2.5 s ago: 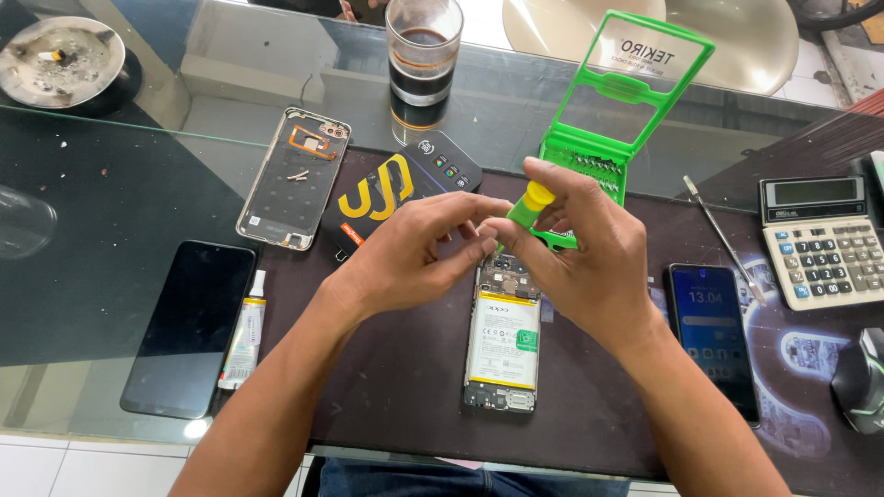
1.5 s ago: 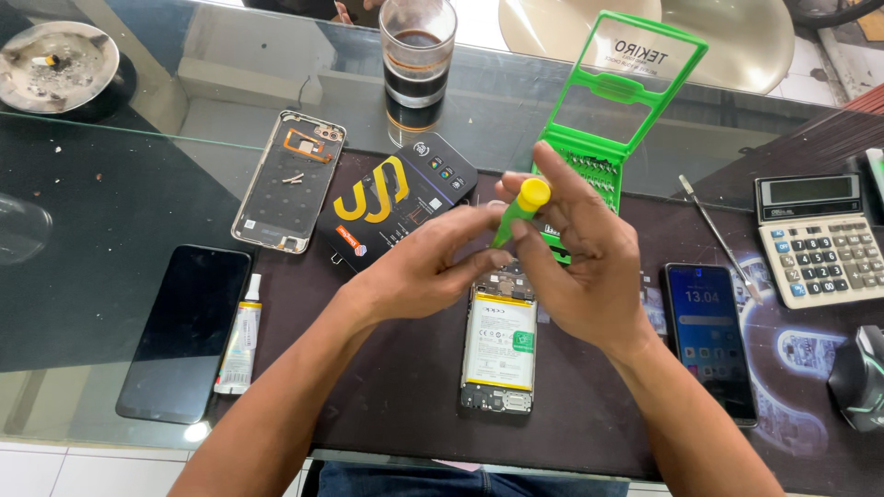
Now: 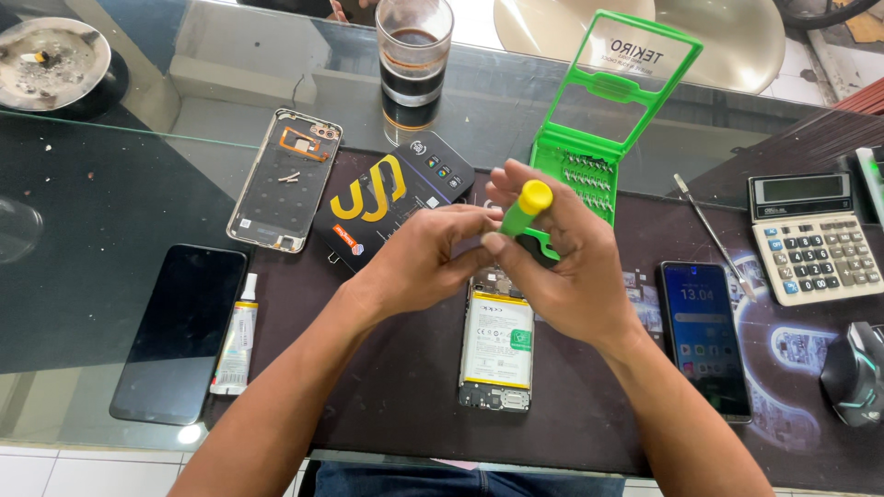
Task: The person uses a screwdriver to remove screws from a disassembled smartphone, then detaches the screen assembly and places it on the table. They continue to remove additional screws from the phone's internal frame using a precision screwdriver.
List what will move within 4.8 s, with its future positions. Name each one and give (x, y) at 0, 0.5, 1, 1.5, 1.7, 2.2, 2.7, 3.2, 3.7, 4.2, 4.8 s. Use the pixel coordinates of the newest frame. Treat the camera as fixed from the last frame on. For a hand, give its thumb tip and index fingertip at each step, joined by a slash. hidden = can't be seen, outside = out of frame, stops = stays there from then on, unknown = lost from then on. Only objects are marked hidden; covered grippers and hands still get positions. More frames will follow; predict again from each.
green and yellow precision screwdriver: (515, 221) (519, 226) (527, 226) (526, 223) (528, 220) (542, 215) (567, 207) (564, 202) (564, 201) (532, 215) (529, 213)
left hand: (498, 252)/(507, 243) (494, 251)/(489, 248) (507, 262)/(472, 248) (510, 267)/(490, 234) (504, 256)/(494, 254) (480, 210)/(477, 212) (485, 268)/(479, 261) (500, 245)/(503, 240) (495, 229)/(507, 225) (504, 249)/(507, 236) (500, 248)/(503, 235)
right hand: (497, 239)/(512, 169) (483, 238)/(506, 178) (493, 231)/(530, 166) (501, 228)/(539, 163) (512, 233)/(562, 146) (540, 218)/(584, 146) (586, 189)/(627, 134) (579, 180)/(626, 134) (584, 181)/(624, 134) (519, 221)/(569, 168) (515, 219)/(558, 167)

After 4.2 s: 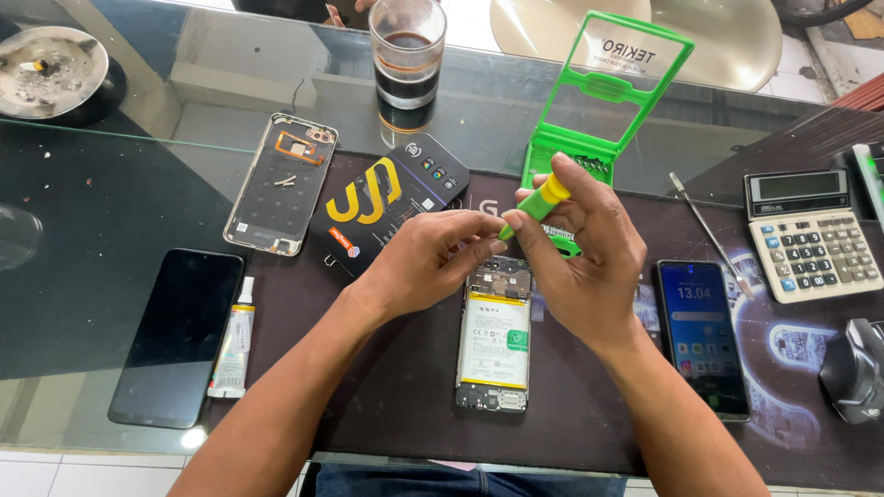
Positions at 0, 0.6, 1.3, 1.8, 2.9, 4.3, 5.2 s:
green and yellow precision screwdriver: (526, 214) (522, 212) (515, 207) (508, 211) (509, 196) (572, 184) (584, 181)
left hand: (500, 248)/(502, 235) (496, 247)/(498, 235) (491, 238)/(516, 221) (503, 234)/(473, 238) (510, 239)/(502, 206) (479, 246)/(481, 244) (466, 249)/(468, 258)
right hand: (514, 220)/(561, 167) (510, 219)/(551, 166) (492, 203)/(530, 169) (494, 214)/(514, 166) (490, 214)/(517, 167) (567, 184)/(609, 132) (583, 179)/(626, 129)

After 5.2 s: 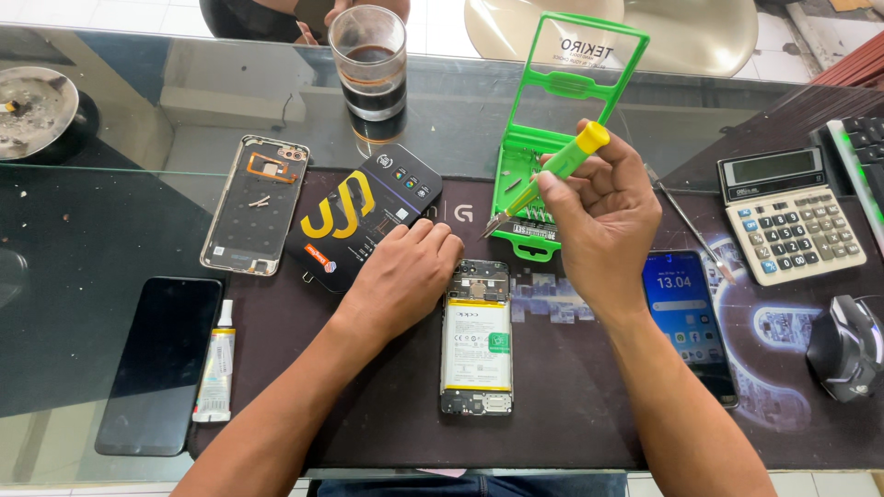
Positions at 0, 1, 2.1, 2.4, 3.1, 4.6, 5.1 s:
green and yellow precision screwdriver: (543, 181) (493, 205) (487, 206) (483, 207) (506, 209) (531, 196) (497, 211)
left hand: (441, 255)/(444, 264) (450, 252)/(457, 246) (449, 251)/(453, 244) (454, 250)/(464, 226) (449, 230)/(459, 220) (460, 252)/(476, 226) (475, 250)/(487, 237)
right hand: (542, 179)/(578, 127) (487, 212)/(513, 164) (482, 213)/(509, 167) (478, 219)/(501, 167) (501, 218)/(544, 145) (520, 211)/(566, 144) (483, 224)/(516, 178)

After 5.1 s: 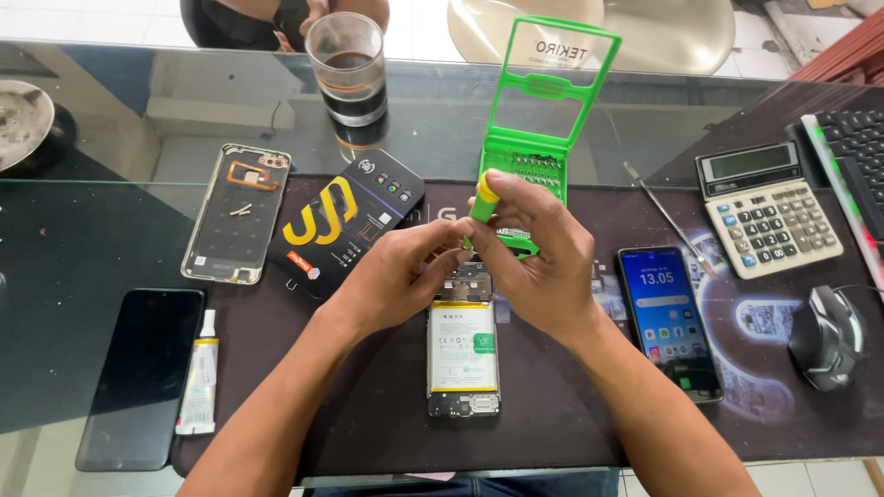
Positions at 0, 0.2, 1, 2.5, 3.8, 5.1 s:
green and yellow precision screwdriver: (479, 214) (477, 214) (474, 218) (480, 222) (479, 223) (532, 192)
left hand: (461, 254)/(473, 240) (461, 256)/(475, 237) (458, 256)/(468, 248) (479, 245)/(476, 261) (477, 246)/(468, 241) (447, 239)/(447, 232)
right hand: (466, 227)/(496, 181) (464, 228)/(492, 181) (454, 225)/(492, 192) (471, 234)/(489, 164) (461, 227)/(480, 177) (552, 171)/(592, 119)

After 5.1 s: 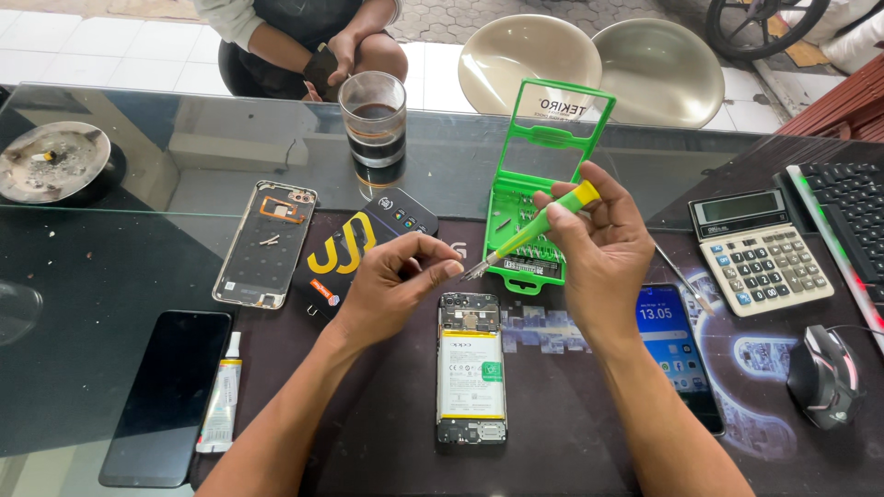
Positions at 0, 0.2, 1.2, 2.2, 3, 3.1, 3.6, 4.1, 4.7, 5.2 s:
green and yellow precision screwdriver: (536, 228) (531, 230) (530, 233) (570, 364) (566, 369) (566, 369) (565, 380) stops
opened smartphone with exposed battery: (471, 367) (471, 367) (471, 367) (471, 367) (471, 367) (471, 367) (471, 367) (471, 367) (481, 367) (480, 339)
left hand: (458, 269)/(458, 263) (472, 276)/(473, 267) (466, 276)/(474, 257) (484, 321)/(484, 299) (483, 321)/(484, 310) (482, 321)/(483, 310) (489, 316)/(484, 309) (486, 317)/(478, 314) (533, 388)/(451, 277) (478, 375)/(483, 270)
right hand: (554, 210)/(588, 166) (548, 212)/(577, 167) (554, 214)/(574, 170) (557, 313)/(566, 304) (556, 309)/(567, 303) (555, 309)/(566, 303) (538, 318)/(539, 306) (518, 337)/(520, 323) (540, 306)/(547, 307) (537, 315)/(529, 311)

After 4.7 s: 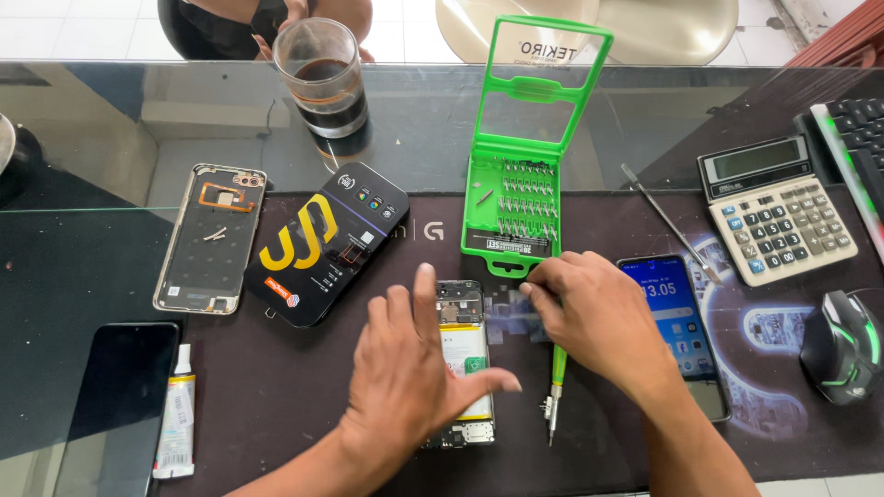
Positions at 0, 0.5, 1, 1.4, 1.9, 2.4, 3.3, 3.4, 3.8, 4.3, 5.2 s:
green and yellow precision screwdriver: (559, 362) (559, 362) (559, 362) (558, 354) (567, 260) (516, 280) (511, 286) (511, 286) (504, 282) (508, 279) (514, 284)
opened smartphone with exposed battery: (461, 363) (457, 336) (450, 316) (448, 327) (441, 368) (430, 378) stops
left hand: (520, 384)/(421, 267) (458, 375)/(457, 259) (443, 350)/(456, 252) (437, 371)/(463, 262) (465, 378)/(457, 272) (487, 311)/(500, 291) (477, 309)/(490, 302) (471, 309)/(491, 299) (483, 312)/(510, 272) (509, 315)/(476, 294) (512, 321)/(476, 299)
right hand: (526, 291)/(534, 290) (523, 302)/(514, 296) (512, 297)/(489, 302) (539, 298)/(569, 295) (553, 263)/(585, 214) (507, 297)/(552, 257) (493, 305)/(541, 267) (484, 308)/(540, 269) (494, 297)/(530, 272) stops

